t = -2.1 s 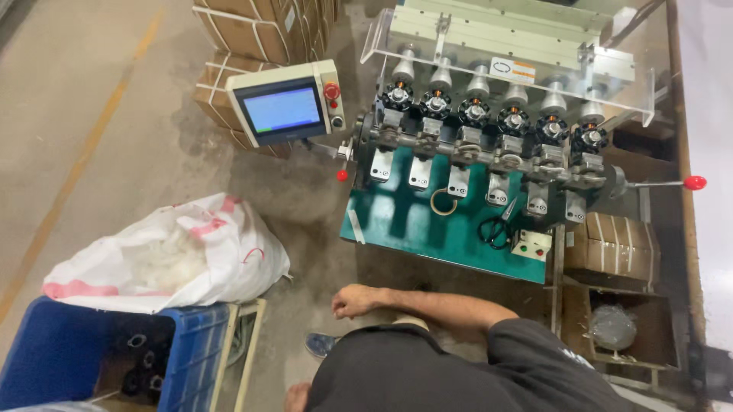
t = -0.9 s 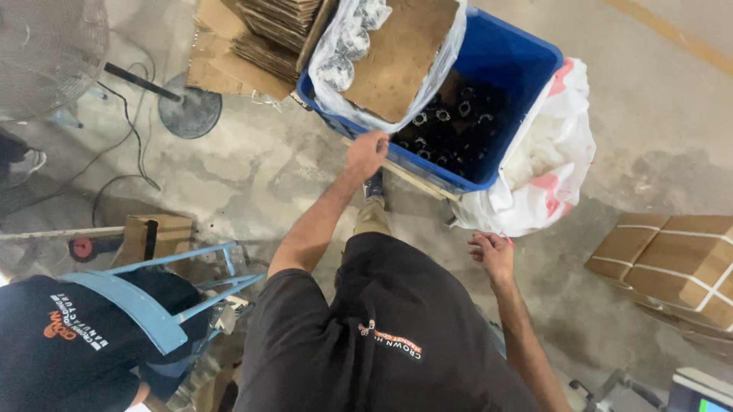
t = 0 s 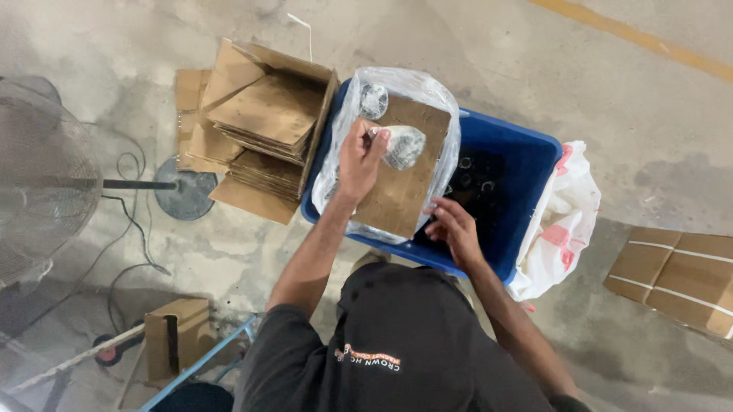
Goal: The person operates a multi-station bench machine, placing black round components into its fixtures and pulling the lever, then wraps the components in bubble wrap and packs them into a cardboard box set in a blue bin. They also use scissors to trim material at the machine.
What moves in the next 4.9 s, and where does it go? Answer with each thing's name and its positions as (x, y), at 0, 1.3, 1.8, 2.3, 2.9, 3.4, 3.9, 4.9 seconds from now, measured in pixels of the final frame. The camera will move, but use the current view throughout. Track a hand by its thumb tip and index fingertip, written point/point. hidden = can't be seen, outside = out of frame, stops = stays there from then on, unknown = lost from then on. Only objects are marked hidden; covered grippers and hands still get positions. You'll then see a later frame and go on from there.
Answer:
plastic-wrapped round component: (372, 101) (370, 101) (379, 95) (475, 199) (463, 221) (463, 229) (464, 200) hidden
wad of clear plastic bags: hidden (472, 229) (483, 246) (484, 245) (494, 257) (490, 241) (500, 235) (476, 245)
left hand: (387, 136)/(381, 142) (371, 103)/(365, 99) (391, 105)/(383, 104) (464, 189)/(462, 192) (448, 200)/(447, 203) (454, 219)/(455, 206) (459, 199)/(458, 192) (352, 143)/(346, 147)
right hand: (444, 212)/(436, 203) (475, 225)/(482, 231) (474, 204)/(468, 202) (477, 198)/(469, 206) (484, 215)/(476, 209) (464, 213)/(471, 212) (473, 199)/(471, 193) (468, 215)/(465, 195)

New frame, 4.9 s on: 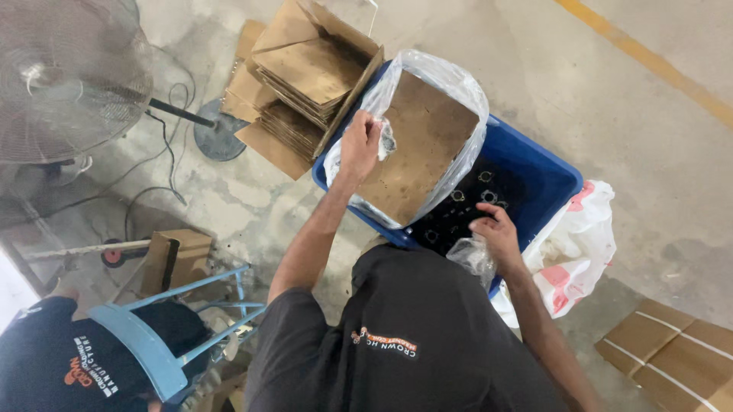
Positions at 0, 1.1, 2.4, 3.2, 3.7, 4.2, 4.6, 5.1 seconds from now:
cardboard divider sheet: (418, 147) (418, 147) (418, 147) (418, 147) (418, 147) (418, 147) (418, 147) (395, 143)
plastic-wrapped round component: hidden (352, 169) (447, 209) (462, 225) hidden hidden hidden hidden
wad of clear plastic bags: (472, 256) (480, 270) (455, 252) (473, 265) (458, 255) (498, 220) (520, 253) (507, 261)
left hand: (380, 121)/(374, 124) (354, 171)/(343, 171) (417, 212)/(415, 213) (424, 223)/(421, 221) (401, 218)/(402, 196) (484, 231)/(499, 201) (436, 239)/(443, 207) (348, 205)/(380, 166)
right hand: (473, 225)/(477, 206) (473, 247)/(475, 253) (448, 215)/(431, 212) (466, 226)/(455, 225) (464, 230)/(464, 230) (511, 203)/(514, 196) (521, 262)/(538, 255) (472, 282)/(479, 261)

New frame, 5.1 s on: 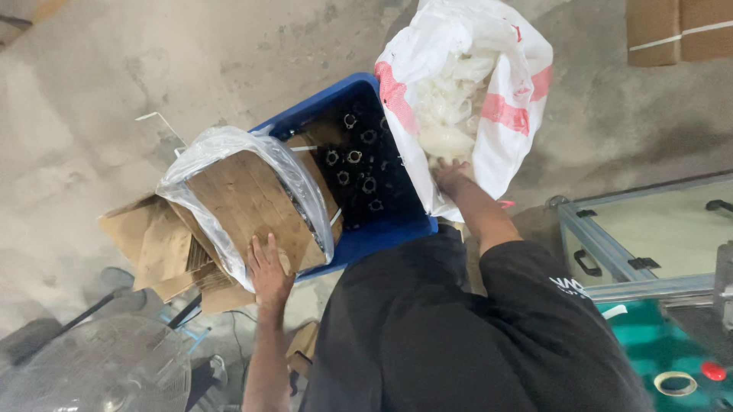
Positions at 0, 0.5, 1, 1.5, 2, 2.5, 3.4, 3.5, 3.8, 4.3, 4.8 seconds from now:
cardboard divider sheet: (254, 212) (255, 210) (102, 284) (156, 241) (157, 247) stops
plastic-wrapped round component: hidden hidden (265, 188) (265, 188) (278, 171) (286, 204) hidden hidden hidden hidden hidden
plastic-wrapped round component: hidden hidden (245, 197) (245, 197) (245, 197) (245, 197) (246, 192) (250, 187) (235, 207) (317, 219) hidden
wad of clear plastic bags: hidden hidden hidden hidden hidden hidden (386, 201) (383, 192) (384, 211) (376, 214) (393, 193)
left hand: (294, 274)/(270, 235) (293, 263)/(270, 234) (153, 320)/(130, 323) (167, 253)/(144, 278) (286, 169)/(285, 170) (274, 213)/(276, 218) (254, 183)/(251, 188) (257, 181)/(253, 184) (242, 197)/(245, 201) (302, 234)/(302, 237) (269, 207)/(255, 201)
right hand: (441, 191)/(430, 167) (447, 184)/(438, 181) (455, 108)/(451, 104) (471, 91)/(469, 85) (401, 138)/(397, 133) (313, 182)/(305, 189) (360, 186)/(361, 184) (355, 184)/(349, 175) (347, 188)/(342, 173) (342, 181)/(339, 187) (372, 175)/(372, 179)

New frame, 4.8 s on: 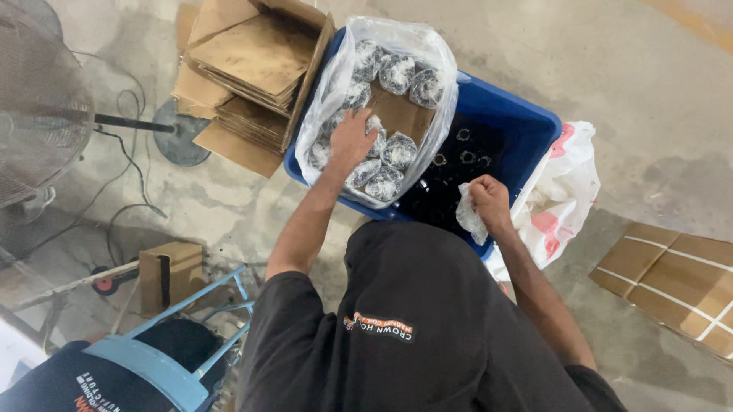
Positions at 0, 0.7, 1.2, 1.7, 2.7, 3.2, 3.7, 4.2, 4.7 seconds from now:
plastic-wrapped round component: (373, 135) (442, 139) (443, 170) (446, 188) hidden hidden hidden hidden hidden
plastic-wrapped round component: (399, 151) (399, 151) (399, 151) (399, 151) (404, 147) (421, 167) (441, 175) (439, 198) hidden
wad of clear plastic bags: (471, 214) (443, 203) (453, 217) (461, 220) (465, 219) (434, 199) (465, 215) (462, 229) (466, 236)
left hand: (378, 130)/(371, 114) (410, 130)/(413, 132) (414, 180)/(418, 181) (418, 197)/(419, 202) (401, 161)/(394, 153) (404, 157)/(414, 159) (417, 159)/(432, 159) (416, 181)/(413, 185) (420, 194)/(413, 193)
right hand: (471, 188)/(467, 191) (448, 162)/(435, 159) (458, 182)/(445, 179) (470, 190)/(465, 193) (471, 194)/(479, 206) (435, 159)/(418, 159) (478, 161)/(442, 165) (451, 203)/(463, 197) (454, 214)/(457, 208)

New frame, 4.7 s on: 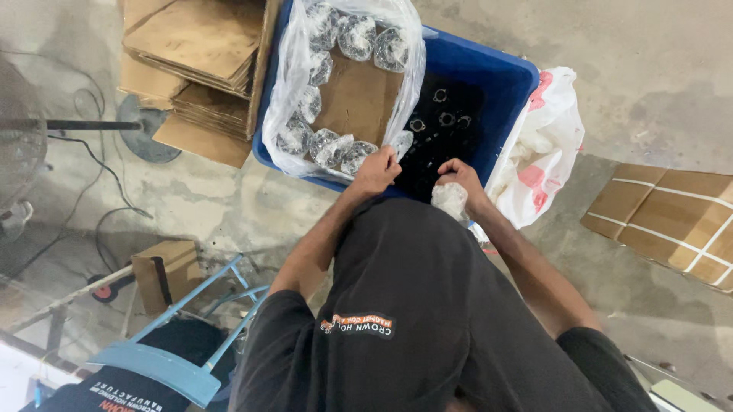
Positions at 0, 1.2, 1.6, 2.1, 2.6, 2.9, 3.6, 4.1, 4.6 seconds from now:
wad of clear plastic bags: (449, 200) (449, 164) (459, 136) (473, 203) hidden hidden hidden hidden hidden
pair of black round components: hidden hidden hidden hidden hidden hidden hidden (423, 149) (410, 197)
left hand: (397, 162)/(390, 162) (445, 166)/(442, 126) (456, 145)/(467, 116) (452, 204)/(449, 180) (432, 175)/(419, 160) (448, 165)/(421, 146) (421, 155)/(425, 130) (423, 134)/(416, 104) (394, 184)/(411, 184)
right hand: (435, 178)/(437, 172) (447, 136)/(444, 138) (468, 116)/(475, 93) (478, 204)/(478, 195) (469, 203)/(481, 170) (459, 188)/(469, 170) (518, 174)/(522, 164) (434, 169)/(442, 149) (426, 151)/(424, 142)

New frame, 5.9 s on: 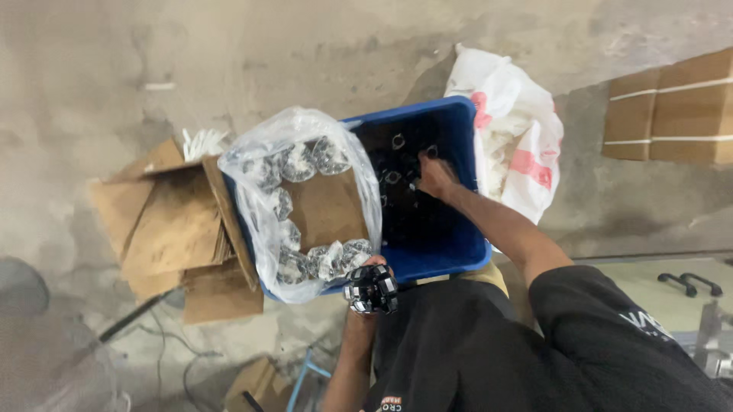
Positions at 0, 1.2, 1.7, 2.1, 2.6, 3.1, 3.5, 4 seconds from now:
pair of black round components: (371, 290) outside outside outside outside stops
black round component: (426, 160) outside outside outside outside outside outside outside
left hand: (367, 267)/(383, 259) (603, 368)/(600, 361) outside outside outside outside outside outside
right hand: (415, 179)/(418, 157) outside outside outside outside outside outside outside

